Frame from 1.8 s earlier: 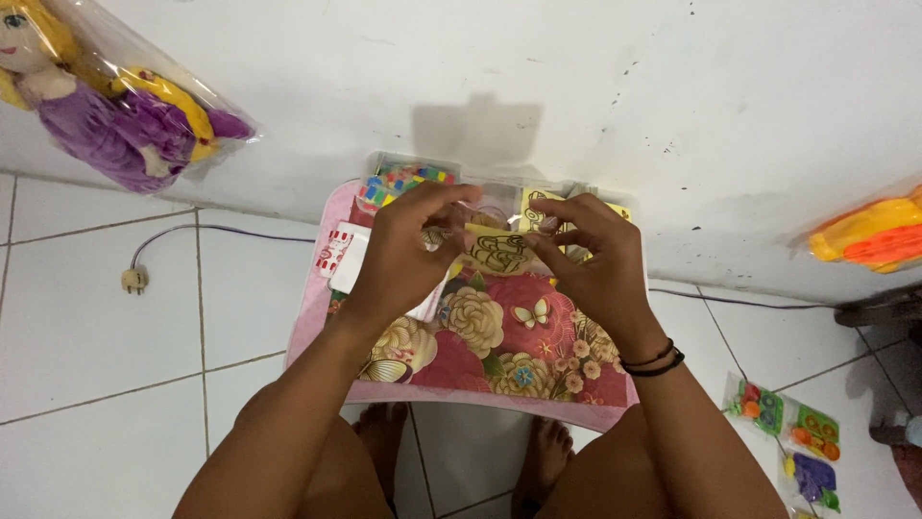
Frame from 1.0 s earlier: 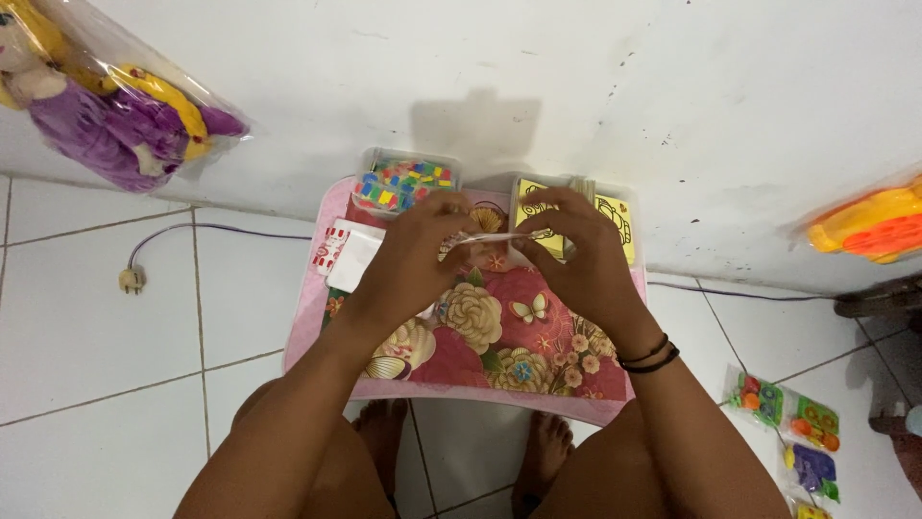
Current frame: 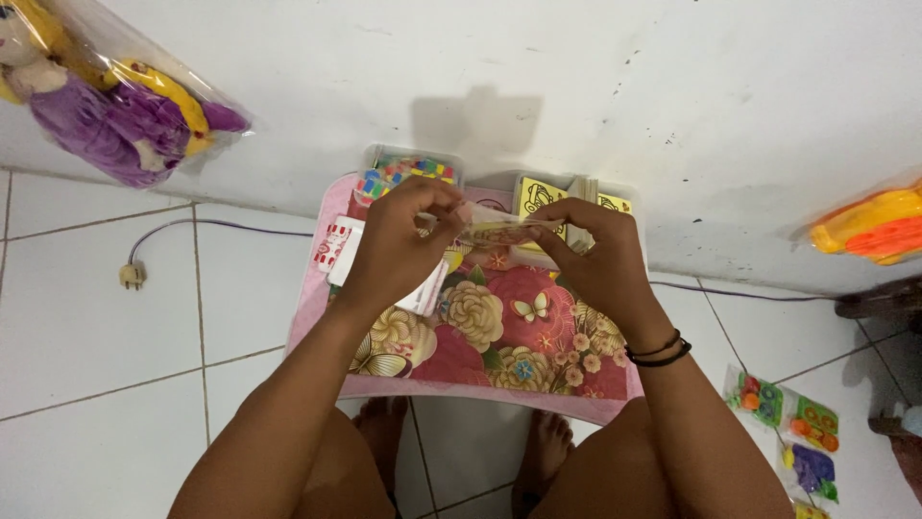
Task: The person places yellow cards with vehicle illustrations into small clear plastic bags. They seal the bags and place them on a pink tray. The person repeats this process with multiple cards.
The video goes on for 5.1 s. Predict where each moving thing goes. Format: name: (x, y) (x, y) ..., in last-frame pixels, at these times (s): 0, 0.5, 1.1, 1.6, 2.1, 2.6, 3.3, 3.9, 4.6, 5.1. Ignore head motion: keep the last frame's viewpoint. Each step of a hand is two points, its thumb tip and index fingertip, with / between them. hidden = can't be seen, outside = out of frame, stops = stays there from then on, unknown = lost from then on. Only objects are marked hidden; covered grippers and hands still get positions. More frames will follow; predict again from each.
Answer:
yellow car card in a clear plastic bag: (497, 228) (497, 236) (499, 253) (500, 260) (502, 261) (485, 287) (496, 269) (509, 247) (514, 240) (514, 240)
left hand: (461, 217)/(464, 212) (466, 200)/(472, 200) (481, 233)/(486, 213) (464, 226)/(473, 206) (462, 221)/(475, 201) (484, 248)/(494, 236) (476, 235)/(483, 236) (476, 210)/(484, 191) (464, 236)/(473, 212) (471, 237)/(482, 212)
right hand: (534, 228)/(528, 216) (535, 230)/(527, 215) (532, 236)/(526, 218) (535, 231)/(529, 187) (542, 225)/(527, 189) (514, 265)/(494, 229) (532, 254)/(533, 245) (536, 237)/(542, 223) (541, 242)/(545, 201) (543, 241)/(545, 203)

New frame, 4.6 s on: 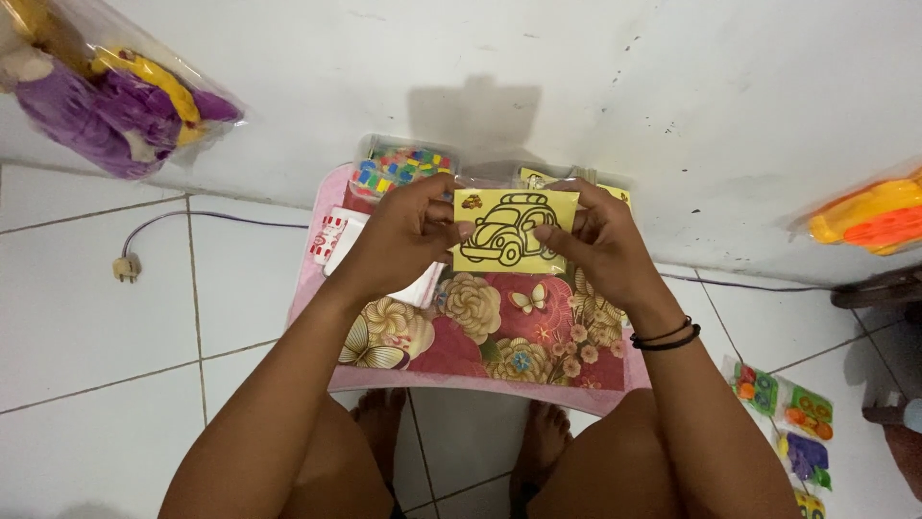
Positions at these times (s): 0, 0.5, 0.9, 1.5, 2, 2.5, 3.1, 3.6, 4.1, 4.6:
yellow car card in a clear plastic bag: (513, 231) (512, 231) (510, 229) (500, 224) (494, 231) (493, 226) (477, 259) (442, 204) (392, 168) (352, 181)
left hand: (462, 227)/(471, 203) (469, 228)/(480, 203) (461, 227)/(472, 202) (453, 223)/(461, 199) (444, 241)/(463, 206) (427, 236)/(472, 176) (464, 242)/(471, 222) (432, 210)/(428, 182) (366, 169)/(362, 151) (342, 179)/(329, 159)
right hand: (540, 233)/(544, 191) (542, 232)/(544, 193) (534, 232)/(541, 192) (562, 219)/(591, 149) (535, 252)/(541, 235) (536, 224)/(549, 203) (533, 222)/(545, 214) (561, 191)/(550, 184) (496, 227)/(482, 203) (455, 227)/(445, 196)

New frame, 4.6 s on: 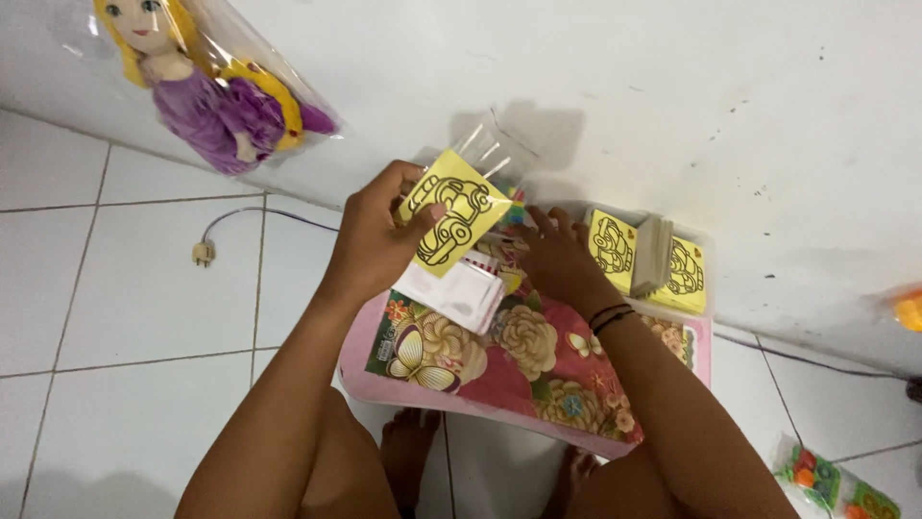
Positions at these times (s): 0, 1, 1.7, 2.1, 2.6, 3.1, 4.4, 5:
yellow car card in a clear plastic bag: (454, 209) (487, 233) (534, 300) (542, 300) (547, 301) (546, 304) (565, 303) (573, 302)
strip of small multicolored paint capsules: hidden (559, 226) (640, 264) (629, 273) (616, 272) (613, 276) (580, 270) (581, 282)
left hand: (446, 207)/(436, 186) (473, 230)/(471, 198) (532, 294)/(534, 265) (536, 299)/(544, 269) (541, 294)/(549, 271) (539, 294)/(550, 271) (576, 285)/(579, 262) (567, 303)/(565, 240)
right hand: (523, 260)/(517, 229) (571, 224)/(575, 207) (655, 272)/(661, 257) (645, 276)/(651, 256) (674, 254)/(646, 256) (662, 256)/(640, 261) (591, 270)/(601, 240) (592, 259)/(602, 234)

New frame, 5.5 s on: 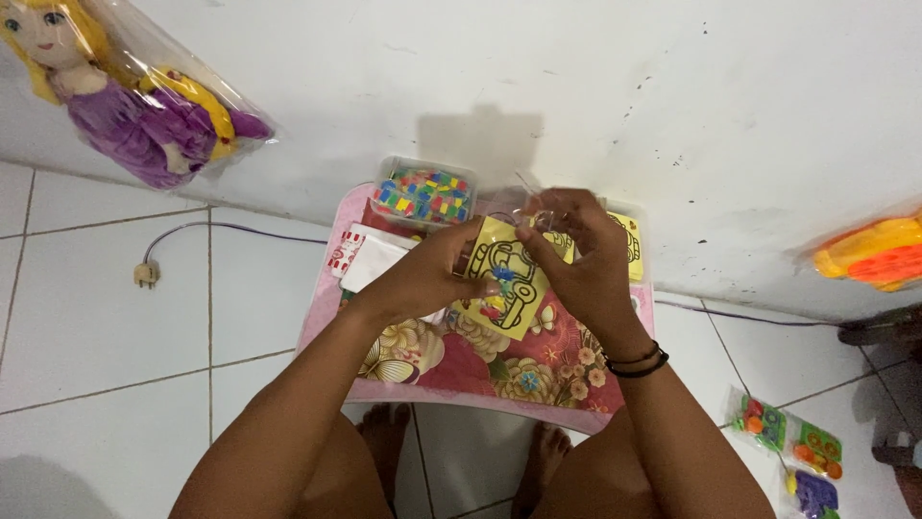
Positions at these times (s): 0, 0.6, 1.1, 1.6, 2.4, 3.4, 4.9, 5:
yellow car card in a clear plastic bag: (506, 275) (494, 222) (490, 218) (450, 197) (459, 210) (471, 277) (456, 234) (454, 234)
strip of small multicolored paint capsules: (498, 291) (490, 244) (480, 235) (440, 221) (445, 234) (453, 288) (439, 254) (438, 253)
left hand: (515, 289)/(517, 231) (490, 240)/(481, 194) (488, 257)/(472, 184) (441, 236)/(429, 162) (442, 238)/(444, 175) (433, 287)/(466, 228) (430, 263)/(451, 199) (431, 257)/(452, 193)
right hand: (521, 228)/(536, 203) (517, 246)/(538, 188) (510, 239)/(535, 186) (522, 226)/(517, 226) (501, 238)/(507, 236) (611, 194)/(604, 207) (514, 220)/(516, 215) (513, 221)/(513, 213)

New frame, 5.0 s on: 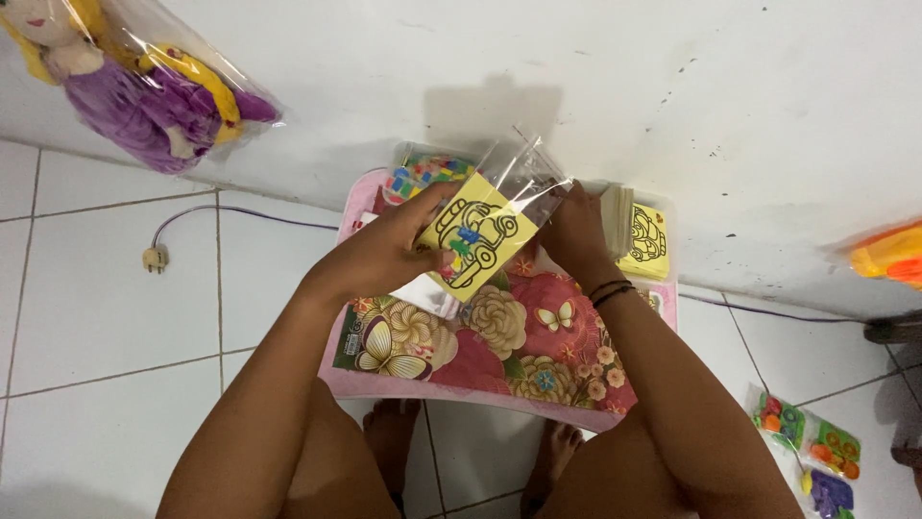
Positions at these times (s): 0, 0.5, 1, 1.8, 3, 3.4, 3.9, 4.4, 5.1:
yellow car card in a clear plastic bag: (477, 232) (475, 234) (480, 238) (495, 281) (506, 272) (511, 257) (516, 262) stops
strip of small multicolored paint capsules: (460, 252) (457, 255) (461, 256) (474, 294) (484, 285) (491, 277) (496, 280) stops
left hand: (451, 257)/(475, 187) (448, 260)/(472, 191) (454, 260)/(475, 196) (470, 298)/(501, 231) (475, 282)/(511, 224) (487, 274)/(508, 215) (488, 278)/(515, 217) (489, 278)/(516, 215) (491, 280)/(523, 221)
right hand: (534, 212)/(535, 203) (545, 232)/(538, 211) (548, 216)/(543, 205) (639, 205)/(638, 208) (642, 205)/(562, 224) (581, 246)/(577, 229) (578, 262)/(575, 247) (582, 253)/(576, 240) (564, 284)/(560, 259)

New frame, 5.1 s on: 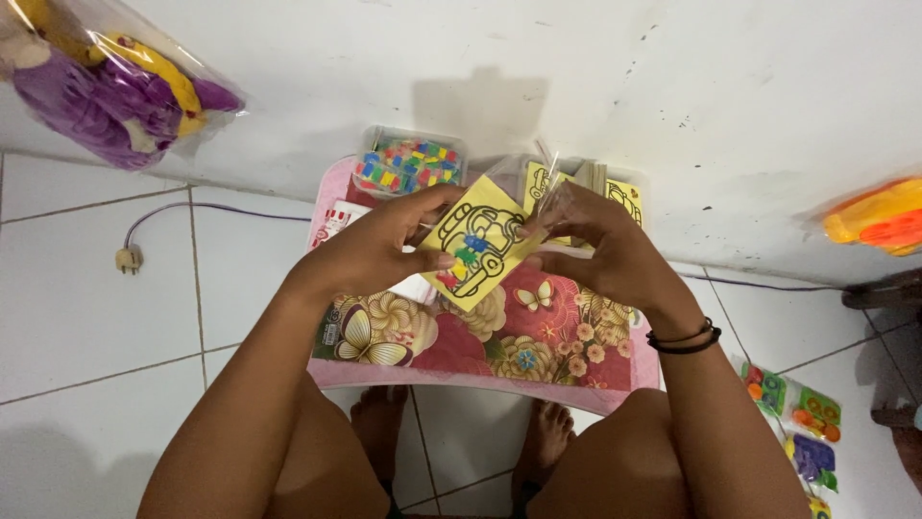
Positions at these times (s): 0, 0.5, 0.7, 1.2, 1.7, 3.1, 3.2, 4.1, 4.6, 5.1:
yellow car card in a clear plastic bag: (481, 242) (479, 238) (478, 242) (494, 250) (506, 241) (502, 242) (497, 239) (503, 237) (512, 236) (530, 224)
strip of small multicolored paint capsules: (464, 259) (464, 255) (463, 257) (483, 273) (510, 259) (509, 265) (504, 264) (507, 260) (520, 259) (535, 248)
left hand: (454, 260)/(484, 198) (447, 251)/(480, 198) (446, 252)/(481, 203) (459, 261)/(481, 222) (475, 201)/(480, 193) (475, 200)/(466, 196) (465, 195)/(457, 190) (474, 212)/(461, 176) (479, 207)/(463, 187) (486, 213)/(483, 215)
right hand: (529, 260)/(523, 235) (538, 227)/(524, 240) (529, 259)/(518, 250) (539, 242)/(534, 199) (560, 203)/(599, 132) (545, 209)/(548, 163) (533, 240)/(543, 167) (539, 234)/(536, 233) (547, 229)/(546, 230) (565, 222)/(563, 225)

